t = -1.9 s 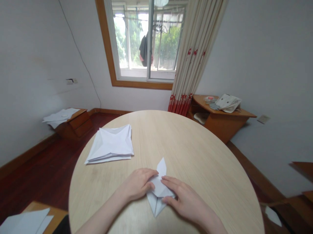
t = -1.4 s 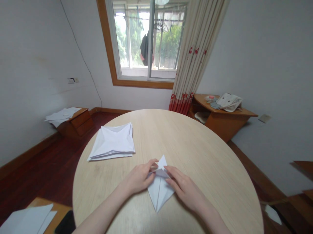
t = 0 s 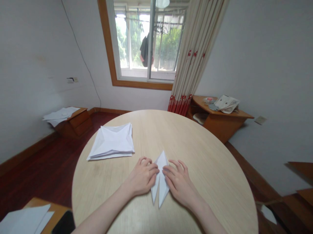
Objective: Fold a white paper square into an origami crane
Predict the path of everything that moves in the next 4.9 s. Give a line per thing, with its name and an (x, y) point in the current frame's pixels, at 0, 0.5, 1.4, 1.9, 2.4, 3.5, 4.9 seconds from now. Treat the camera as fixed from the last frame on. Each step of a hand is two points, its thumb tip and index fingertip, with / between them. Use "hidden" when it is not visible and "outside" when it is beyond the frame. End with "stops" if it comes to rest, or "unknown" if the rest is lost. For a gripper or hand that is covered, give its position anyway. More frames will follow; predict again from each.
folded white origami paper: (161, 177) (161, 177) (162, 175) (161, 169) (163, 168) (164, 173) (162, 169)
left hand: (156, 174)/(161, 174) (156, 175)/(157, 177) (157, 175)/(156, 177) (160, 181)/(163, 172) (162, 182)/(164, 172) (159, 179)/(157, 178) (151, 173)/(162, 170)
right hand: (167, 176)/(160, 175) (167, 177)/(163, 181) (176, 178)/(166, 179) (177, 175)/(169, 177) (172, 177)/(168, 180) (172, 178)/(166, 180) (171, 177)/(165, 180)

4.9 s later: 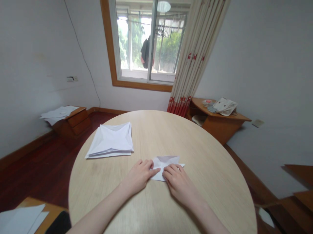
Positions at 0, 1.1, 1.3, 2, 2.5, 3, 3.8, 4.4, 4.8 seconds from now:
folded white origami paper: (161, 169) (158, 167) (158, 166) (160, 167) (160, 165) (161, 168) (161, 172) (160, 177) (160, 177)
left hand: (149, 173)/(161, 170) (150, 177)/(158, 174) (150, 180)/(158, 172) (149, 181)/(159, 172) (152, 178)/(159, 173) (155, 177)/(160, 181) (154, 169)/(156, 156) (155, 170)/(155, 165) (153, 170)/(154, 169)
right hand: (170, 176)/(164, 180) (165, 178)/(159, 173) (167, 178)/(159, 173) (173, 173)/(166, 171) (171, 171)/(163, 168) (170, 166)/(164, 157) (167, 164)/(164, 161) (165, 166)/(167, 170) (166, 167)/(165, 170)

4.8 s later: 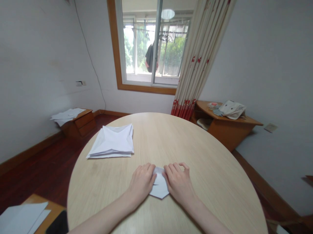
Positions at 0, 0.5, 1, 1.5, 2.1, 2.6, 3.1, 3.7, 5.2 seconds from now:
folded white origami paper: (160, 181) (159, 181) (161, 181) (160, 183) (159, 175) (158, 173) (160, 171) stops
left hand: (153, 173)/(154, 173) (151, 172)/(153, 173) (155, 175)/(160, 170) (157, 185)/(162, 174) (153, 178)/(158, 170) (156, 182)/(158, 168) (156, 180)/(161, 169) (157, 176)/(159, 175) (154, 178)/(157, 173)
right hand: (166, 170)/(165, 174) (167, 170)/(167, 176) (168, 173)/(163, 174) (159, 197)/(158, 180) (162, 181)/(158, 170) (158, 185)/(157, 166) (162, 181)/(159, 166) (165, 175)/(160, 174) (164, 179)/(160, 171)

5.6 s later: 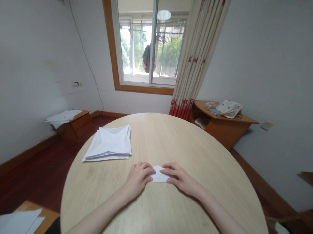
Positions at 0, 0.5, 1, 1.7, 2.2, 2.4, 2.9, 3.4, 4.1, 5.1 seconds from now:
folded white origami paper: (159, 174) (159, 172) (158, 173) (157, 178) (158, 173) (159, 175) (160, 182) (163, 199) (162, 204) (161, 205)
left hand: (151, 176)/(156, 175) (155, 180)/(161, 177) (159, 181)/(159, 174) (158, 182)/(156, 169) (150, 176)/(158, 174) (150, 177)/(160, 176) (150, 182)/(161, 183) (150, 202)/(160, 202) (158, 217)/(158, 205) (156, 213)/(157, 204)
right hand: (167, 179)/(159, 172) (164, 178)/(158, 172) (163, 179)/(157, 175) (167, 177)/(159, 177) (169, 182)/(161, 184) (169, 181)/(161, 182) (172, 190)/(160, 194) (173, 214)/(160, 210) (170, 213)/(162, 218) (174, 225)/(156, 209)

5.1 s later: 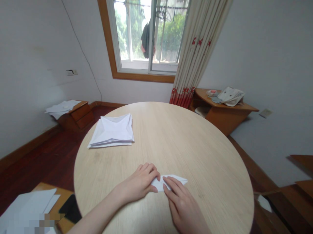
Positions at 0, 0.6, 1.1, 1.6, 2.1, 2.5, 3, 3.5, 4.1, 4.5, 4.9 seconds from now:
folded white origami paper: (162, 183) (162, 182) (163, 183) (163, 184) (164, 184) (163, 183) (163, 183) (162, 183) (163, 176) (164, 181) (165, 182)
left hand: (158, 189)/(159, 181) (156, 191)/(161, 183) (159, 189)/(162, 188) (160, 182)/(162, 186) (161, 179)/(163, 183) (158, 178)/(162, 179) (159, 180)/(155, 175) (162, 186)/(156, 178) (153, 178)/(157, 177) (162, 184)/(159, 184) (165, 188)/(164, 184)
right hand: (174, 197)/(159, 185) (167, 197)/(159, 186) (171, 194)/(161, 188) (173, 193)/(163, 183) (173, 193)/(164, 182) (176, 196)/(162, 180) (167, 196)/(160, 179) (170, 195)/(161, 180) (179, 195)/(167, 178) (178, 196)/(165, 187) (179, 196)/(166, 191)

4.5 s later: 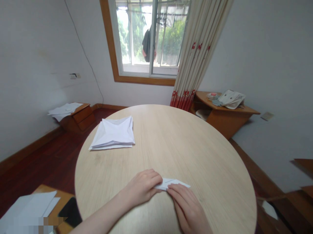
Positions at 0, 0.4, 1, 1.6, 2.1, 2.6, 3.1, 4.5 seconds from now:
folded white origami paper: (165, 184) (166, 185) (166, 185) (165, 185) (165, 186) (165, 182) (161, 179) (158, 165)
left hand: (163, 187)/(160, 188) (165, 192)/(164, 188) (163, 186)/(164, 189) (159, 180)/(164, 178) (160, 184)/(164, 185) (158, 181)/(165, 179) (154, 169)/(159, 168) (157, 157)/(162, 149)
right hand: (179, 200)/(166, 191) (180, 200)/(166, 194) (180, 200)/(166, 192) (178, 199)/(166, 191) (175, 201)/(162, 189) (171, 198)/(165, 180) (169, 200)/(162, 185) (158, 175)/(161, 173)

